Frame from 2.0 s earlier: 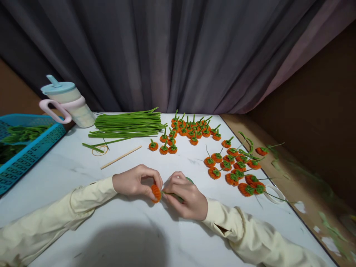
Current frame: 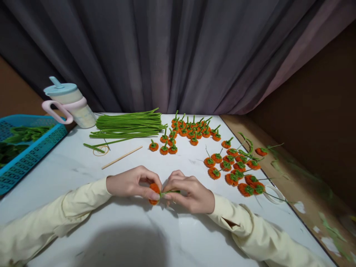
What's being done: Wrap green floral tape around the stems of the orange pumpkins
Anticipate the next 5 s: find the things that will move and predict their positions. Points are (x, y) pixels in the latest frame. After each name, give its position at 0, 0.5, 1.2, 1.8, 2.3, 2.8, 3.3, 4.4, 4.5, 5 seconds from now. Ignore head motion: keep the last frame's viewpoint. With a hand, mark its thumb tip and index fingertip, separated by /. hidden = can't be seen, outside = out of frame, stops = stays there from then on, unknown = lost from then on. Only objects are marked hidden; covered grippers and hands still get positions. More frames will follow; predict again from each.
orange pipe-cleaner pumpkin with green stem: (155, 194) (155, 186) (155, 197) (154, 185) (157, 179) (153, 183) (150, 187) hidden hidden hidden
roll of green floral tape: (181, 200) (181, 200) (181, 200) hidden hidden hidden hidden (180, 186) stops
left hand: (160, 200)/(159, 198) (161, 187)/(162, 186) (157, 197)/(160, 202) (157, 189)/(157, 185) (161, 176)/(160, 180) (161, 182)/(158, 188) (157, 193)/(156, 197) (154, 194)/(149, 206) (153, 200)/(144, 206) (153, 189)/(151, 200)
right hand: (165, 197)/(163, 198) (165, 188)/(166, 197) (164, 194)/(165, 195) (161, 188)/(162, 187) (168, 184)/(163, 188) (162, 186)/(163, 189) (161, 193)/(161, 193) (163, 198)/(157, 200) (161, 202)/(157, 203) (163, 193)/(159, 198)

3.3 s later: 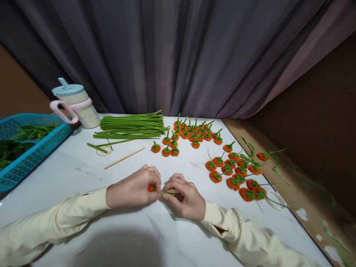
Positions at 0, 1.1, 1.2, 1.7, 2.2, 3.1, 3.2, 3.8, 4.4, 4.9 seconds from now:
left hand: (159, 195)/(158, 199) (156, 196)/(151, 207) (155, 202)/(146, 207) (155, 190)/(153, 202) (155, 194)/(155, 202) (165, 184)/(157, 192) (160, 185)/(154, 195) (162, 191)/(154, 198) (162, 192)/(153, 198) (156, 192)/(151, 199)
right hand: (163, 195)/(163, 195) (165, 200)/(159, 202) (163, 204)/(159, 205) (165, 194)/(161, 200) (164, 196)/(159, 197) (168, 190)/(163, 191) (169, 192)/(162, 192) (167, 192)/(161, 194) (167, 196)/(160, 192) (167, 197)/(160, 195)

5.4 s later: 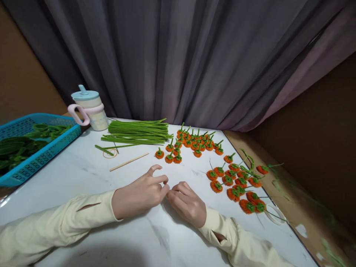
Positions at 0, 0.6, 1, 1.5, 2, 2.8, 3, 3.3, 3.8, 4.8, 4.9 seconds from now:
roll of green floral tape: hidden hidden hidden (181, 191) (180, 194) (179, 199) (180, 199) (181, 199) (181, 197) (182, 192) (182, 193)
left hand: (162, 187)/(158, 195) (164, 189)/(159, 197) (158, 189)/(160, 195) (161, 194)/(160, 200) (167, 184)/(161, 193) (167, 185)/(161, 191) (164, 183)/(163, 191) (160, 184)/(165, 192) (166, 188)/(158, 203) (168, 192)/(160, 206) (168, 191)/(158, 204)
right hand: (171, 197)/(165, 196) (171, 199)/(165, 195) (173, 193)/(167, 191) (175, 199)/(167, 193) (175, 194)/(167, 188) (175, 190)/(168, 189) (174, 189)/(170, 185) (171, 190)/(170, 188) (176, 192)/(169, 192) (175, 198)/(169, 193) (175, 196)/(169, 193)

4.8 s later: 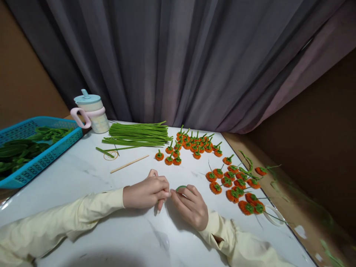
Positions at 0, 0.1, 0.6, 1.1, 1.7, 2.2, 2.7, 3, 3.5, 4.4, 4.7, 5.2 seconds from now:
left hand: (169, 192)/(161, 206) (169, 192)/(159, 204) (164, 187)/(161, 197) (166, 192)/(161, 198) (163, 186)/(163, 197) (170, 194)/(162, 195) (166, 193)/(160, 199) (167, 192)/(162, 197) (166, 193)/(162, 197) (161, 188)/(163, 193) (168, 194)/(163, 195) (161, 184)/(165, 192)
right hand: (176, 198)/(169, 193) (175, 197)/(169, 194) (173, 195)/(168, 193) (175, 197)/(169, 193) (174, 193)/(172, 195) (176, 196)/(169, 194) (176, 203)/(169, 200) (174, 196)/(169, 196) (177, 203)/(167, 196) (171, 192)/(168, 195) (176, 196)/(167, 197) (169, 192)/(167, 193)

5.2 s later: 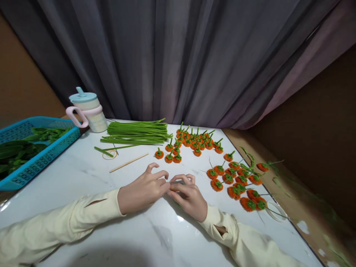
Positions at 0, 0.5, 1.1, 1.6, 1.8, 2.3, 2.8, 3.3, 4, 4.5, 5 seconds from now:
orange pipe-cleaner pumpkin with green stem: hidden hidden hidden hidden hidden hidden hidden (162, 201) (171, 199) stops
roll of green floral tape: (177, 192) (178, 195) (179, 191) (178, 199) (178, 200) hidden hidden hidden (179, 201) (179, 201) hidden
left hand: (161, 183)/(165, 191) (154, 189)/(161, 194) (170, 189)/(163, 199) (167, 192)/(164, 200) (166, 193)/(164, 200) (166, 197)/(163, 201) (176, 223)/(170, 234) (177, 188)/(178, 193) (178, 188)/(179, 185) (167, 183)/(167, 189) (168, 186)/(161, 190)
right hand: (169, 191)/(167, 192) (169, 190)/(166, 193) (170, 192)/(167, 198) (167, 195)/(166, 196) (168, 196)/(167, 200) (169, 197)/(167, 206) (171, 187)/(167, 191) (172, 197)/(167, 173) (170, 193)/(169, 200) (169, 195)/(163, 196) (168, 197)/(163, 201)

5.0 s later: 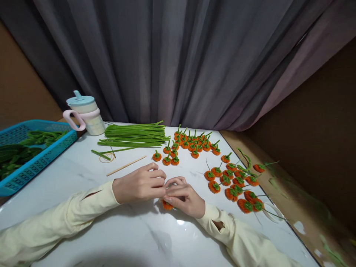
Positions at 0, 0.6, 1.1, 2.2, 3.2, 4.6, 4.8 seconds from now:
orange pipe-cleaner pumpkin with green stem: (167, 204) (167, 206) (168, 208) (168, 210) (166, 202) (283, 254) (273, 228)
left hand: (165, 188)/(158, 192) (171, 184)/(153, 196) (166, 189)/(161, 196) (164, 201)/(158, 197) (163, 198)/(160, 200) (169, 211)/(159, 221) (169, 204)/(159, 214)
right hand: (165, 199)/(161, 204) (164, 202)/(162, 208) (165, 201)/(164, 209) (164, 203)/(164, 211) (158, 216)/(158, 198) (294, 246)/(284, 252) (281, 232)/(279, 221)

